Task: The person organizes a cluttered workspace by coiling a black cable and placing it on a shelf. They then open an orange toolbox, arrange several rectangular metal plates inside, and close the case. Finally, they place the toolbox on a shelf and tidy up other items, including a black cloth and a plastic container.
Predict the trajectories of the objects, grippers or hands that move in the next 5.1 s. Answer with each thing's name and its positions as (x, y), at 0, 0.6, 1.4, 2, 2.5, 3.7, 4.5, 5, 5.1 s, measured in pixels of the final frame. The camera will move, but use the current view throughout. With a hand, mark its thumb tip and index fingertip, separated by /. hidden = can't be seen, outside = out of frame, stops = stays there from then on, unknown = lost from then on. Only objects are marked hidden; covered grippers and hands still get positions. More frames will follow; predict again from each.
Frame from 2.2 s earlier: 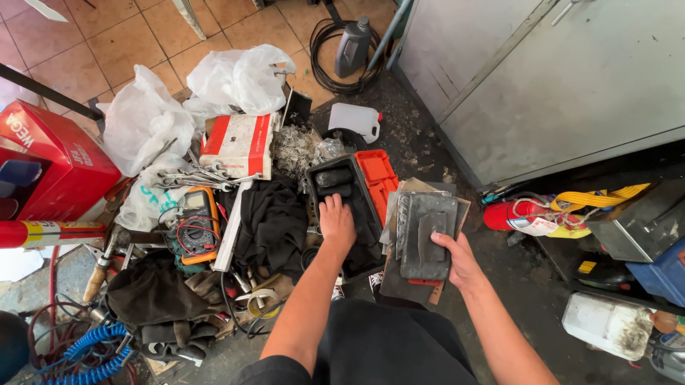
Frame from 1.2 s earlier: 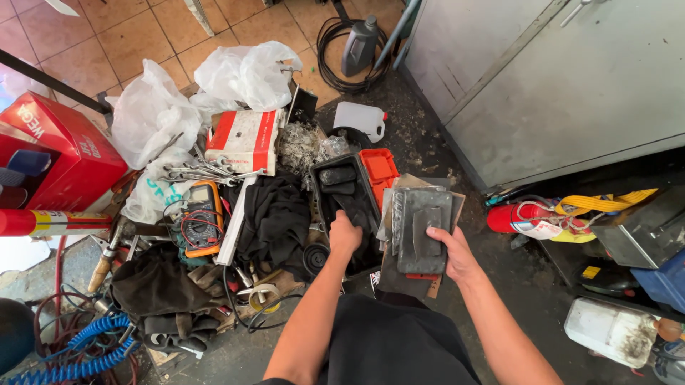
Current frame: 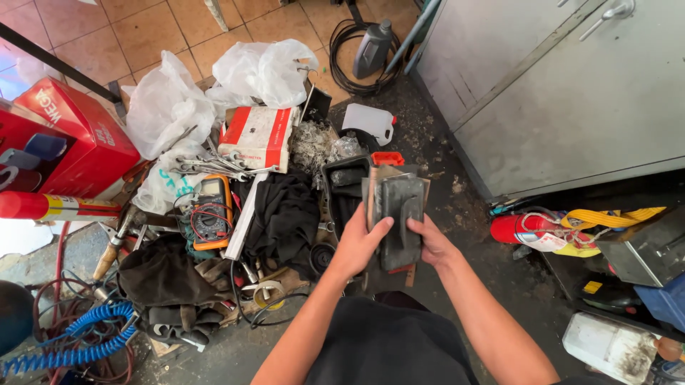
stack of gray rectangular plates and sheets: (397, 220) (445, 213) (438, 228) (435, 232) (428, 230) (406, 225) (425, 237) (426, 231) (424, 229)
left hand: (393, 220)/(383, 202) (376, 246)/(363, 225) (361, 228)/(345, 210) (363, 228)/(359, 215) (381, 230)/(373, 220) (373, 198)/(384, 193) (344, 170)/(335, 196) (352, 172)/(339, 183) (352, 174)/(339, 180)
right hand: (403, 221)/(401, 208) (470, 207)/(454, 209) (459, 223)/(446, 227) (452, 228)/(442, 228) (433, 228)/(433, 219) (409, 221)/(412, 214) (427, 233)/(432, 223) (428, 228)/(432, 221) (426, 226)/(430, 218)

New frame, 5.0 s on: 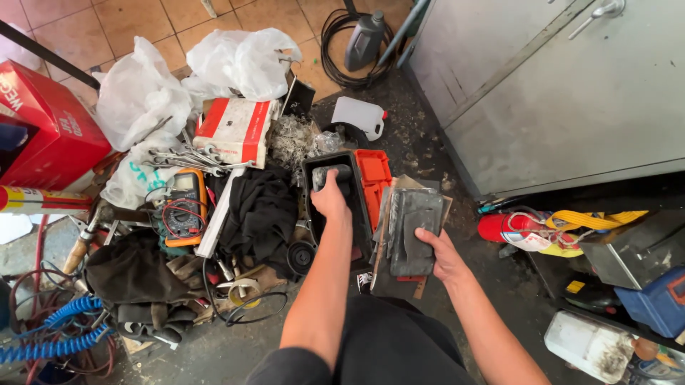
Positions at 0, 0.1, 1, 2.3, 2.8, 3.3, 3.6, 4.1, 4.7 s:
stack of gray rectangular plates and sheets: (412, 232) (410, 230) (334, 198) (331, 198) (331, 197) (340, 228) (340, 228) (335, 217) (333, 211)
small dark sanding block: (330, 175) (331, 182) (321, 237) (327, 230) (323, 222) (329, 204) (331, 184) (317, 169) (318, 168)
left hand: (338, 170)/(326, 180) (338, 172)/(325, 178) (331, 242)/(321, 220) (338, 234)/(333, 226) (341, 225)/(331, 222) (333, 198)/(331, 197) (328, 196)/(323, 195) (354, 237)/(339, 203) (358, 246)/(333, 205)
right hand: (414, 229)/(419, 222) (412, 228)/(416, 219) (322, 206)/(346, 188) (327, 208)/(351, 171) (338, 212)/(345, 178) (322, 231)/(330, 184) (328, 201)/(331, 171) (325, 180)/(318, 157) (326, 185)/(327, 171)

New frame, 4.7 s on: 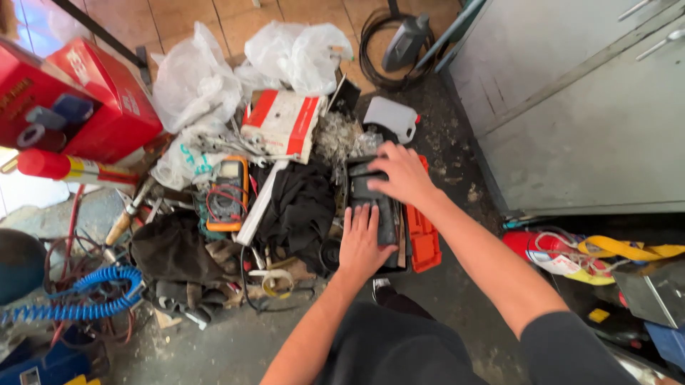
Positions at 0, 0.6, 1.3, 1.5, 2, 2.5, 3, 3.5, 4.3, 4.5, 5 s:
orange and black toolbox: (394, 212) (394, 212) (401, 214) (402, 216) (378, 218) (379, 218) (379, 229) (378, 226) (373, 219) stops
stack of gray rectangular plates and sheets: (376, 214) (374, 197) (374, 215) (374, 215) hidden hidden hidden hidden hidden hidden hidden
left hand: (396, 250)/(376, 207) (378, 250)/(358, 223) (354, 256)/(343, 231) (353, 260)/(347, 242) (363, 251)/(348, 237) (368, 258)/(352, 255) (369, 266)/(349, 243) (368, 266)/(354, 247) (360, 259)/(352, 254) (352, 259)/(350, 255) (352, 256)/(346, 253)
right hand: (369, 187)/(372, 173) (352, 218)/(362, 210) (457, 208)/(451, 212) (457, 215)/(454, 207) (373, 245)/(376, 215) (368, 222)/(374, 191) (342, 199)/(350, 181) (353, 195)/(335, 181) (332, 189)/(330, 178) (328, 188)/(330, 179) (327, 177)/(339, 180)

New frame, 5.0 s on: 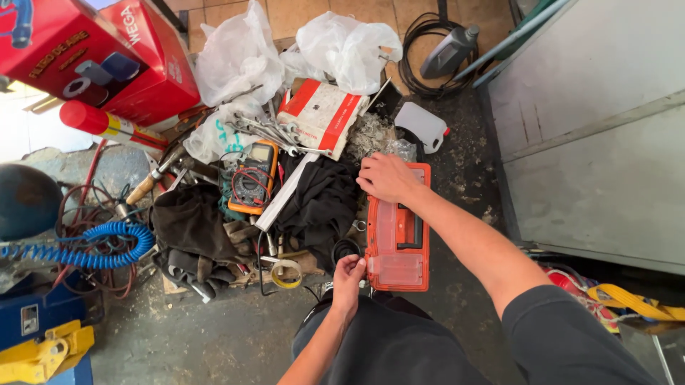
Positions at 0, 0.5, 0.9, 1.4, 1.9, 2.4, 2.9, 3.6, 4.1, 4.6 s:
orange and black toolbox: (398, 228) (397, 228) (397, 229) (396, 228) (397, 229) (399, 226) (403, 227) (417, 262) outside outside
left hand: (365, 259)/(359, 255) (385, 274)/(362, 255) (385, 272)/(365, 254) (384, 272)/(362, 255) (385, 272)/(370, 252) (390, 264)/(369, 248) (393, 241)/(374, 233) (397, 265)/(380, 238) (503, 368)/(502, 338) outside
right hand: (357, 177)/(368, 183) (347, 192)/(366, 191) (349, 189)/(361, 187) (350, 198)/(368, 197) (350, 195)/(363, 194) (413, 215)/(434, 188) (409, 230)/(421, 220) (435, 277)/(435, 256) outside outside

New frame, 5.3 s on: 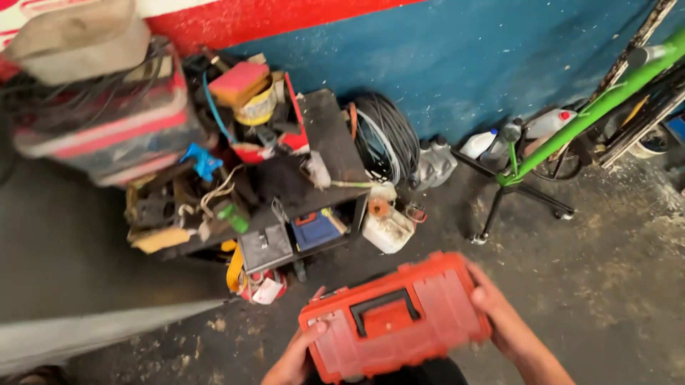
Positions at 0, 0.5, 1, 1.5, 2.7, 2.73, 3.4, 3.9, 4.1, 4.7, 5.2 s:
orange and black toolbox: (394, 318) (423, 156) (441, 160) (438, 156) (436, 159) (436, 160) (376, 120) (339, 109) (330, 106) stops
thin pale green brush: (351, 184) (351, 184) (351, 184) (351, 184) (351, 184) (351, 184) (351, 184) (351, 184) (341, 195) (348, 166) (313, 183)
left hand: (322, 322)/(325, 289) (393, 196)/(363, 180) (322, 94)/(309, 82) (310, 104)/(311, 100) (327, 124)/(329, 120) (327, 130)/(331, 121) (347, 209)/(342, 194) (335, 191)/(332, 187) (325, 188)/(325, 184) (343, 159)/(342, 152) (314, 185)/(314, 181)
right hand: (479, 292)/(450, 257) (442, 167)/(437, 160) (468, 146)/(453, 154) (462, 140)/(446, 151) (458, 142)/(443, 152) (457, 141)/(443, 151) (391, 102)/(384, 110) (342, 87)/(347, 90) (332, 80)/(339, 85) (360, 170)/(342, 152) (341, 159)/(335, 165)

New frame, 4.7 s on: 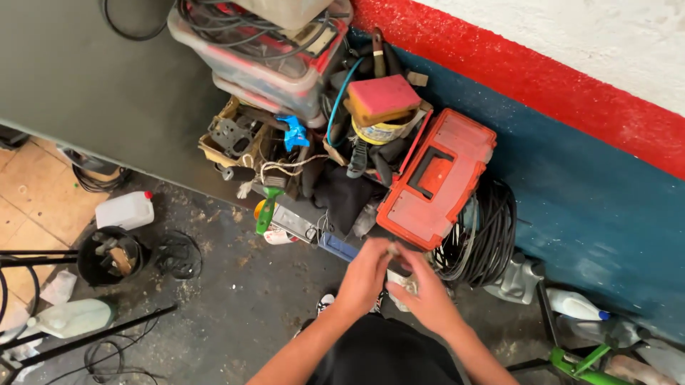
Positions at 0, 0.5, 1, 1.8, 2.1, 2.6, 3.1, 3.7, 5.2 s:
thin pale green brush: (394, 255) (355, 234) (297, 152) hidden hidden hidden hidden hidden hidden
black cloth: (342, 196) (342, 196) (342, 196) (342, 196) (329, 187) (342, 195) (365, 219) (342, 239) (439, 189)
left hand: (387, 256)/(394, 248) (338, 254)/(346, 243) (306, 272)/(313, 266) (323, 237)/(325, 219) (325, 225)/(307, 209) (318, 209)/(311, 201) (334, 214)/(343, 194) (299, 224)/(293, 213) (378, 179)/(379, 158)
right hand: (390, 282)/(396, 244) (383, 256)/(377, 250) (280, 161)/(284, 157) (337, 198)/(341, 174) (334, 197)/(337, 173) (362, 206)/(366, 187) (359, 234)/(368, 215) (421, 244)/(424, 216) (469, 146)/(486, 129)

